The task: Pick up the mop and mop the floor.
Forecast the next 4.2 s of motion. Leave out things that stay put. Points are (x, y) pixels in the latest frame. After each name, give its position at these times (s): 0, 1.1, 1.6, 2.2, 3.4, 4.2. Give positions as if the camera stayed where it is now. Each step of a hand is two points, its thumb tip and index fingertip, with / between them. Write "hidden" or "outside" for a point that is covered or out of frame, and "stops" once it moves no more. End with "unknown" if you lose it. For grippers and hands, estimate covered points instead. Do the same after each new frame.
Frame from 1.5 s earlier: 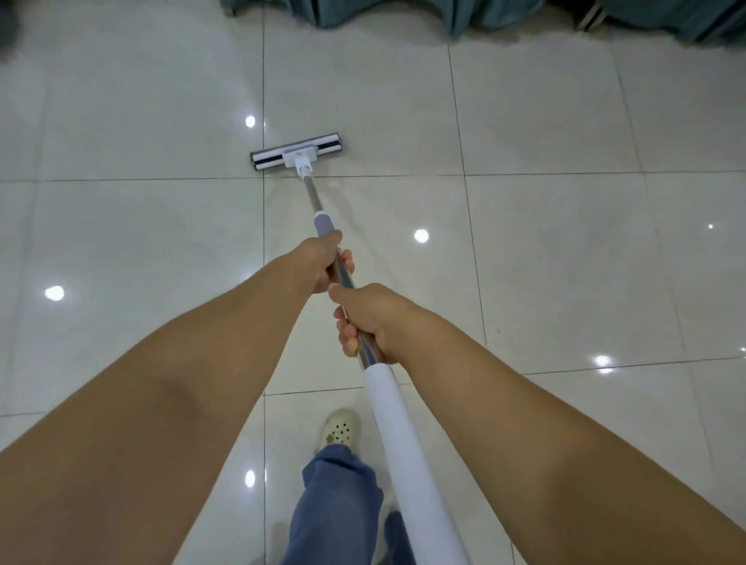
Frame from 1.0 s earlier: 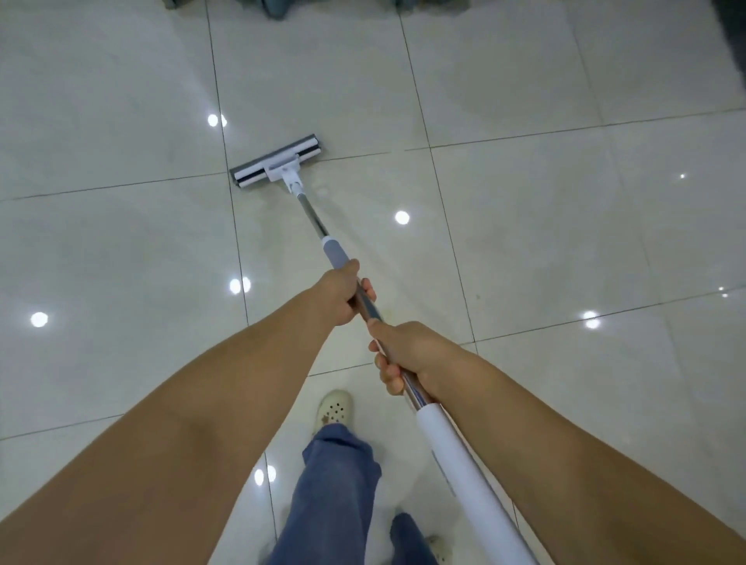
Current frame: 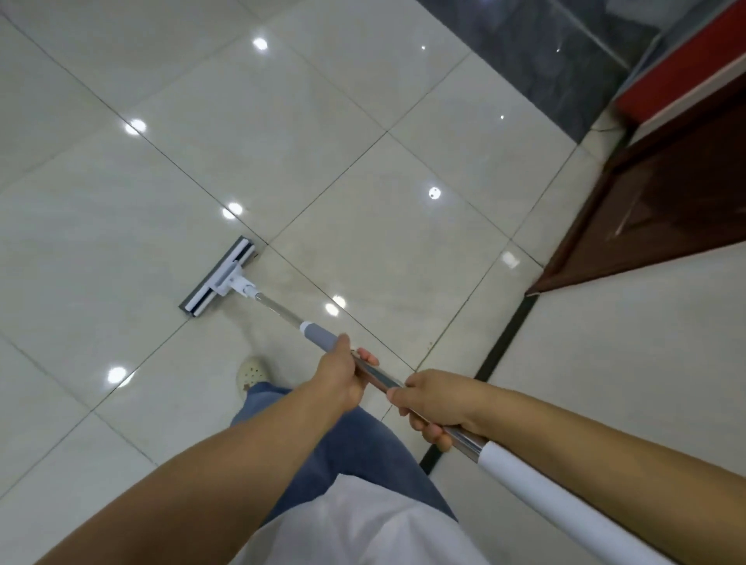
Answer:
white and steel sponge mop: (326, 340) (219, 164) (394, 250) (499, 316) (110, 238) (392, 198)
left hand: (350, 333)/(360, 344) (241, 178)/(244, 190) (405, 254)/(408, 266) (512, 322)/(514, 328) (142, 240)/(147, 248) (395, 193)/(404, 197)
right hand: (388, 393)/(401, 415) (241, 199)/(247, 209) (444, 285)/(452, 302) (590, 397)/(578, 383) (179, 280)/(175, 273) (470, 196)/(471, 192)

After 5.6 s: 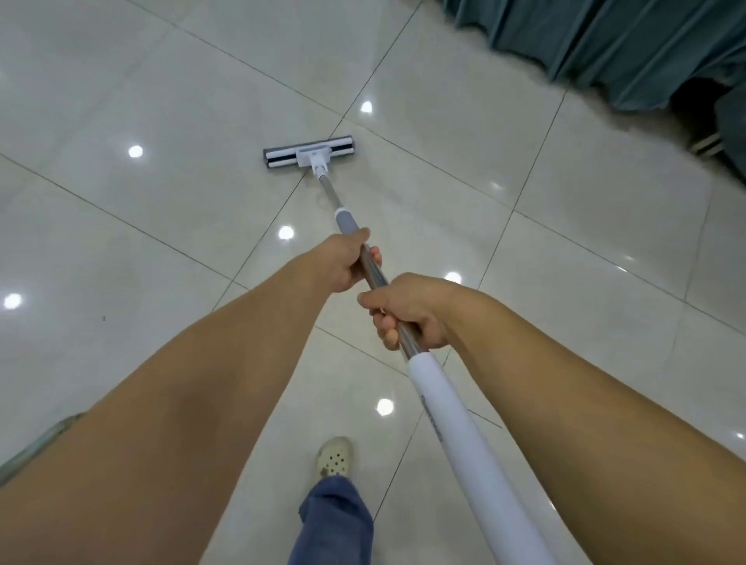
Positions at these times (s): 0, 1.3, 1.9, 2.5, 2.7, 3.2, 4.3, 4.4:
white and steel sponge mop: (350, 227) outside outside (305, 536) outside outside (676, 416) (645, 359)
left hand: (370, 234)/(370, 247) outside (326, 509)/(333, 540) (320, 484)/(334, 511) (422, 546)/outside outside (636, 392)/(652, 419) (607, 344)/(620, 368)
right hand: (362, 307)/(370, 309) outside outside outside outside outside (735, 516)/outside (688, 445)/(712, 471)

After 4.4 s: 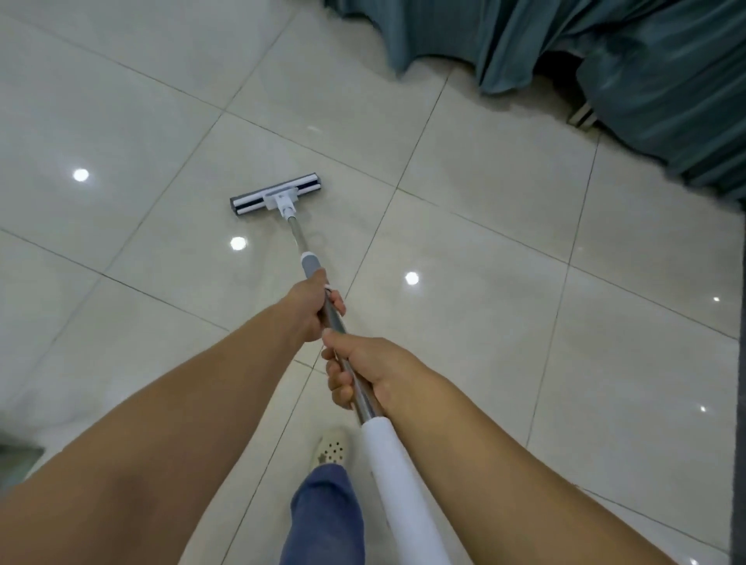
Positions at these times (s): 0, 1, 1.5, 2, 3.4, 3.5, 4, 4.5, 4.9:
white and steel sponge mop: (314, 269) (543, 467) outside (644, 441) outside outside outside (736, 501) outside
left hand: (325, 270)/(328, 289) (529, 440)/(537, 468) outside (621, 440)/(630, 465) outside outside outside (693, 483)/(694, 503) outside
right hand: (318, 340)/(327, 360) outside outside outside outside outside outside outside outside

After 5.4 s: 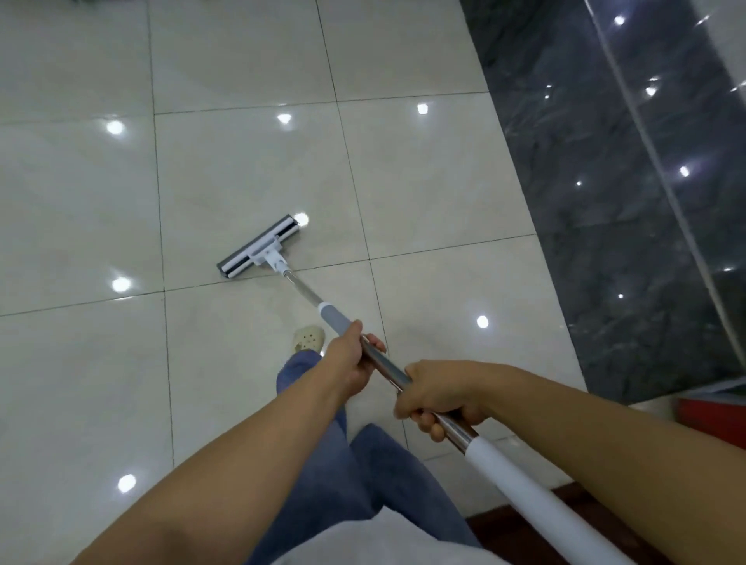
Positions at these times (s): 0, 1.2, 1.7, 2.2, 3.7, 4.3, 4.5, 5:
white and steel sponge mop: (339, 323) outside (99, 166) (350, 200) (351, 122) (343, 235) (342, 330) (323, 533)
left hand: (364, 321)/(368, 335) (44, 190)/(37, 195) (139, 181)/(137, 186) (373, 206)/(382, 214) (368, 151)/(366, 155) (368, 251)/(366, 261) (372, 332)/(368, 347) (366, 484)/(366, 509)
right hand: (398, 414)/(399, 405) (33, 210)/(36, 202) (151, 199)/(157, 197) (425, 243)/(428, 246) (361, 154)/(365, 157) (360, 286)/(356, 298) (361, 411)/(360, 430) outside

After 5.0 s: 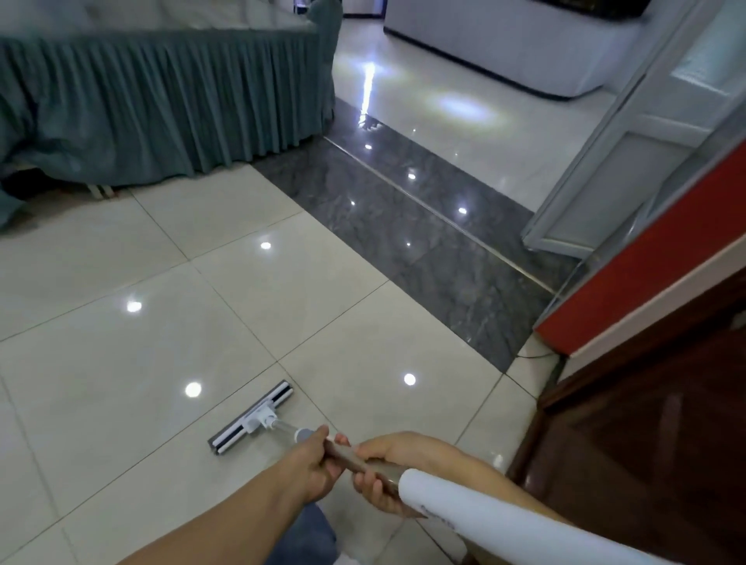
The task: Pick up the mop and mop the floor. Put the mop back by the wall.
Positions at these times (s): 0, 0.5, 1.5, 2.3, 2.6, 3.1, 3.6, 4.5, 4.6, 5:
white and steel sponge mop: (310, 438) (320, 424) (247, 403) outside hidden hidden hidden outside stops
left hand: (331, 426)/(337, 435) (326, 413)/(333, 421) (240, 413)/(261, 407) outside unknown
right hand: (347, 458)/(347, 460) (372, 439)/(364, 424) (246, 373)/(243, 386) unknown

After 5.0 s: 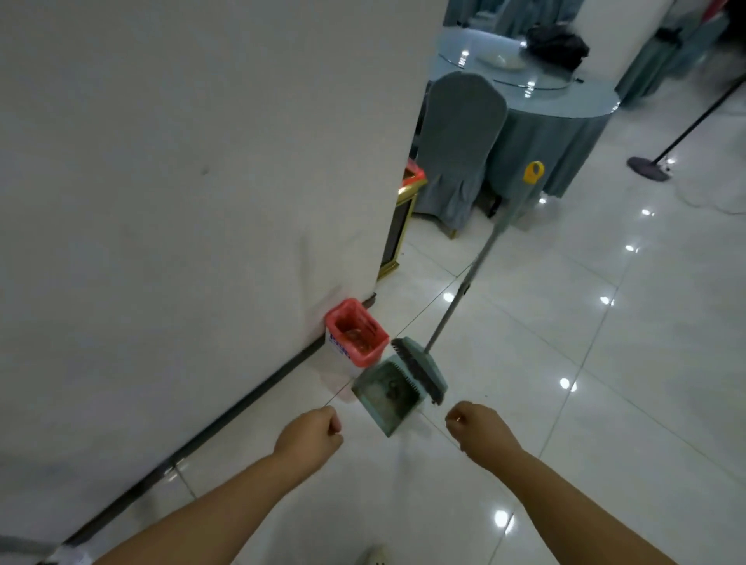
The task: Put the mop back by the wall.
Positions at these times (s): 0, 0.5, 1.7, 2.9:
green broom and dustpan set: (443, 324) (443, 324) (394, 334) (296, 344)
left hand: (341, 433)/(339, 430) (406, 335)/(405, 334) (384, 327)/(385, 324) (174, 414)/(170, 413)
right hand: (447, 418)/(445, 420) (495, 296)/(490, 298) (428, 242)/(437, 253) (251, 279)/(261, 283)

